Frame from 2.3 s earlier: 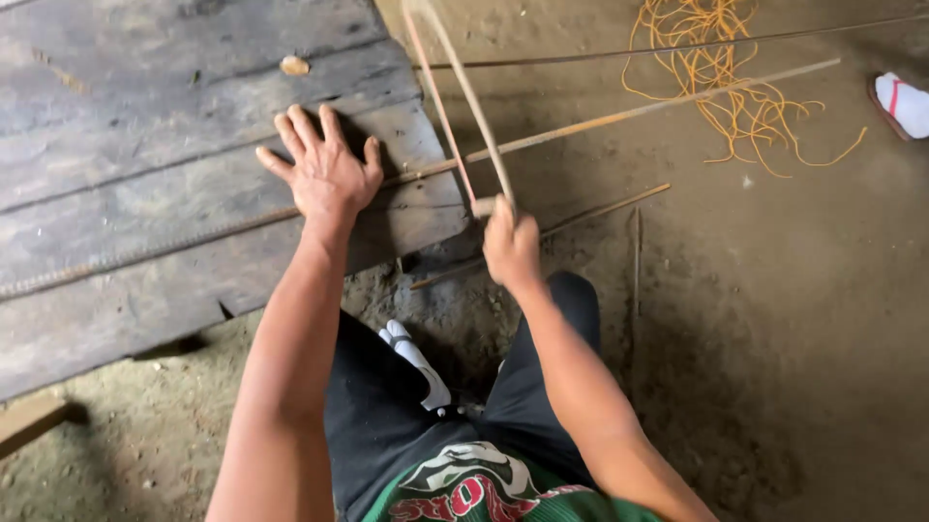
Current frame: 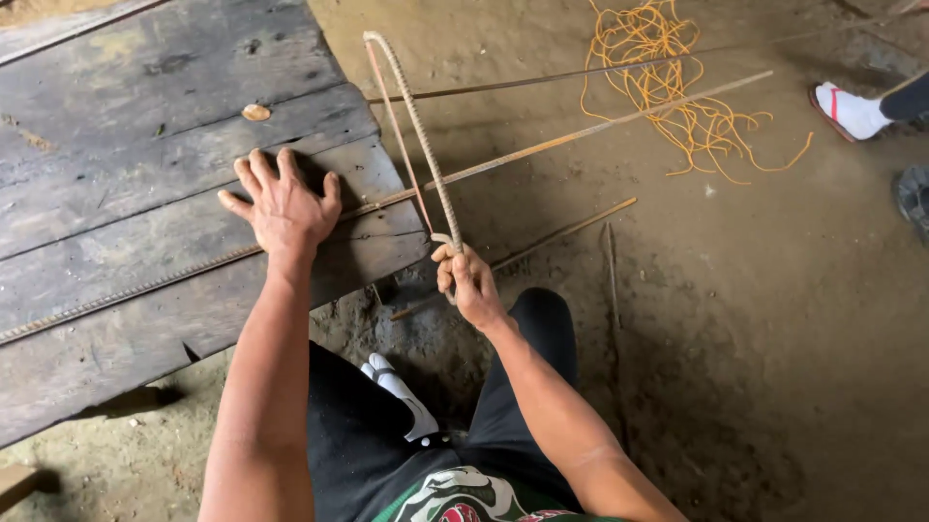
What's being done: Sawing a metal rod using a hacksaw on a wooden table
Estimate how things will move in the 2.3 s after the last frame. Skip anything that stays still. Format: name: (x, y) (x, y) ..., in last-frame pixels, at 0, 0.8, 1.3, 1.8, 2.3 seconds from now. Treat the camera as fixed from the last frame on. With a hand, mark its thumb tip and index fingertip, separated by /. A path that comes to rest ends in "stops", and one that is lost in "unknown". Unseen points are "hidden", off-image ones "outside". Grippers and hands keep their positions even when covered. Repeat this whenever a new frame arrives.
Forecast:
hacksaw with bent rebar frame: (415, 152) (422, 166) (409, 161) (444, 215) (462, 251)
right hand: (457, 258)/(436, 264) (467, 252)/(455, 290) (453, 254)/(456, 267) (479, 296)/(471, 311) (510, 350)/(529, 368)

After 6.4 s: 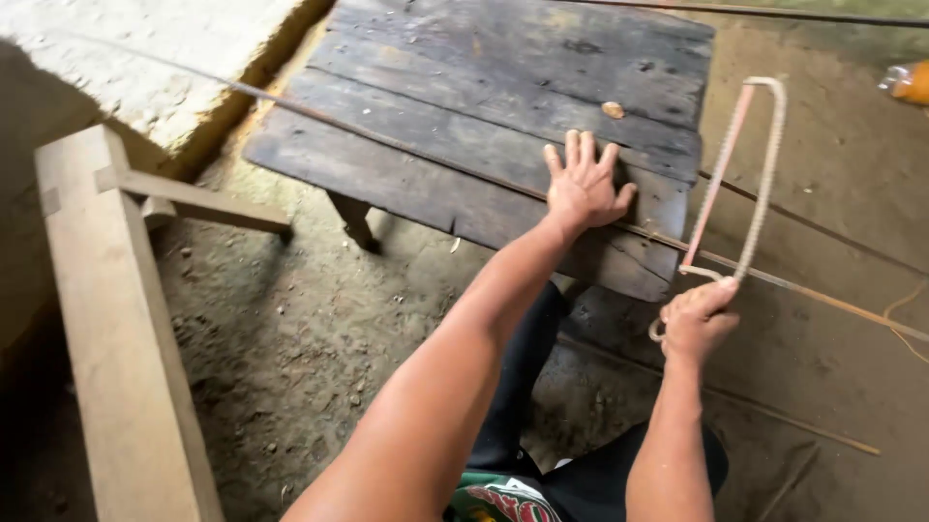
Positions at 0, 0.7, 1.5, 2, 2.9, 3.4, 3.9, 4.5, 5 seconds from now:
hacksaw with bent rebar frame: (737, 191) (735, 191) (733, 191) (694, 330) (726, 200) (732, 177) (694, 327) (678, 354) (712, 265)

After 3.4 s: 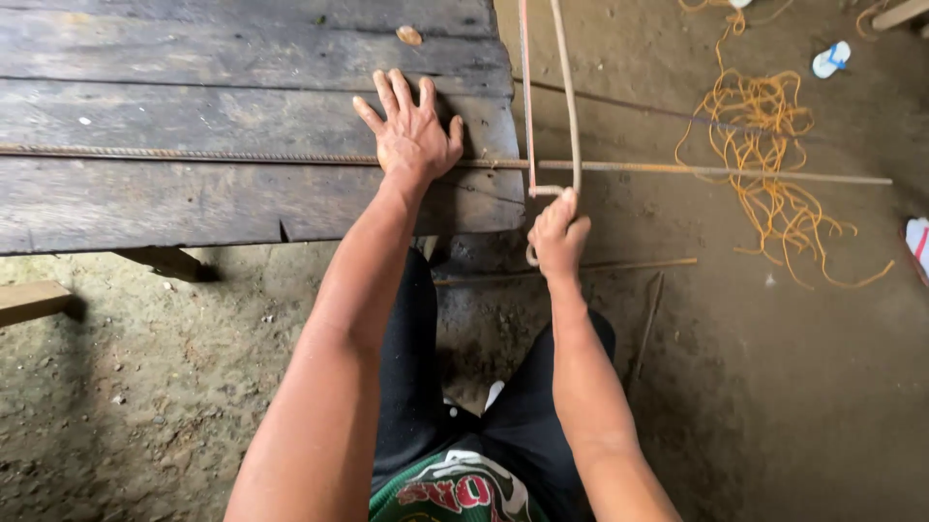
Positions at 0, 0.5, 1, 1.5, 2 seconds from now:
hacksaw with bent rebar frame: (549, 90) (562, 243) (556, 269) (559, 184) (545, 101)
right hand: (576, 225)/(568, 216) (584, 342)/(576, 366) (569, 382)/(572, 391) (581, 278)/(570, 307) (570, 179)/(556, 220)

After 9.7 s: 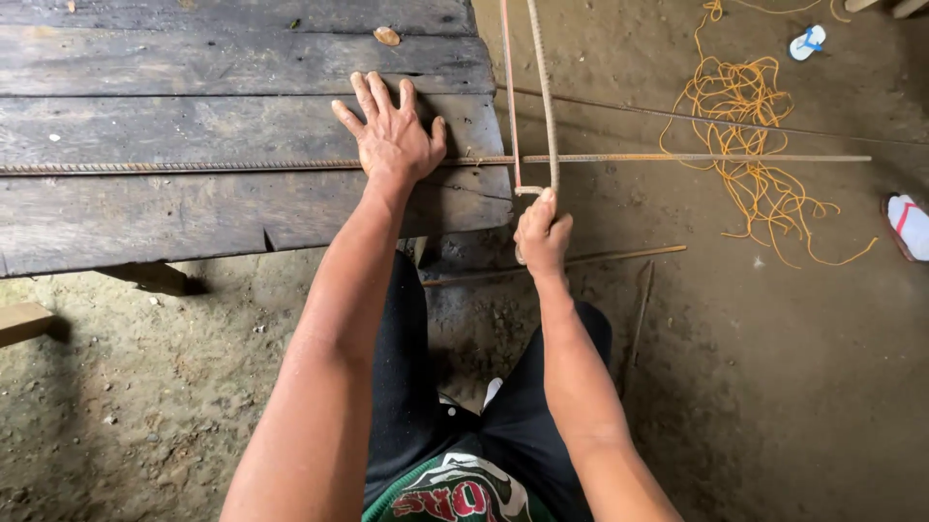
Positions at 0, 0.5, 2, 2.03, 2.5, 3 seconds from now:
hacksaw with bent rebar frame: (528, 87) (541, 183) (533, 115) (535, 135) (524, 80) (533, 172)
right hand: (553, 206)/(527, 204) (569, 292)/(541, 281) (570, 244)/(551, 252) (574, 267)/(557, 269) (557, 188)/(540, 216) (548, 279)/(546, 299)

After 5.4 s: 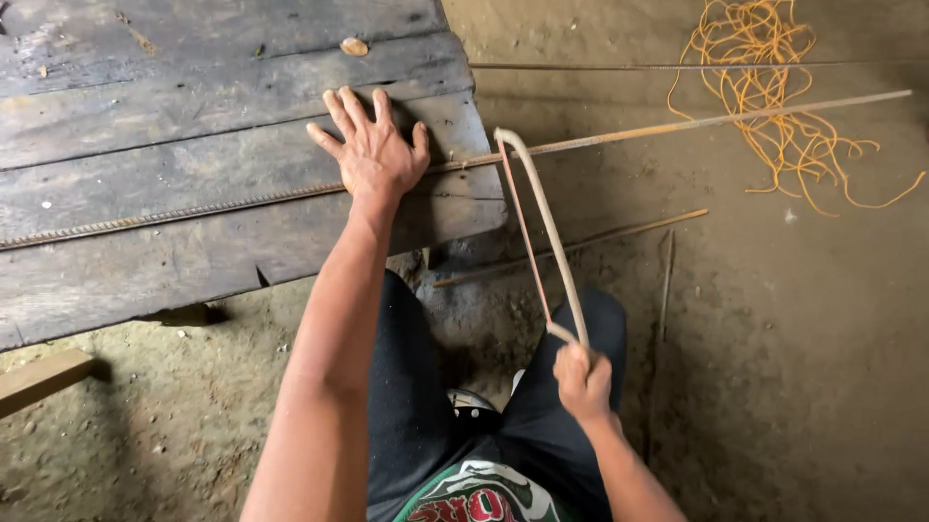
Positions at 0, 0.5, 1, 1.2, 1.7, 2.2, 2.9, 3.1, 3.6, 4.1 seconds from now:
hacksaw with bent rebar frame: (543, 238) (538, 228) (514, 101) (519, 105) (540, 207) (550, 241) (545, 204) (524, 87) (518, 91) (541, 193)
right hand: (570, 345)/(568, 347) (572, 341)/(551, 325) (541, 222)/(526, 218) (553, 228)/(526, 254) (568, 327)/(563, 329) (587, 352)/(582, 349) (595, 318)/(581, 321) (573, 205)/(552, 212) (563, 218)/(557, 216) (587, 303)/(576, 299)

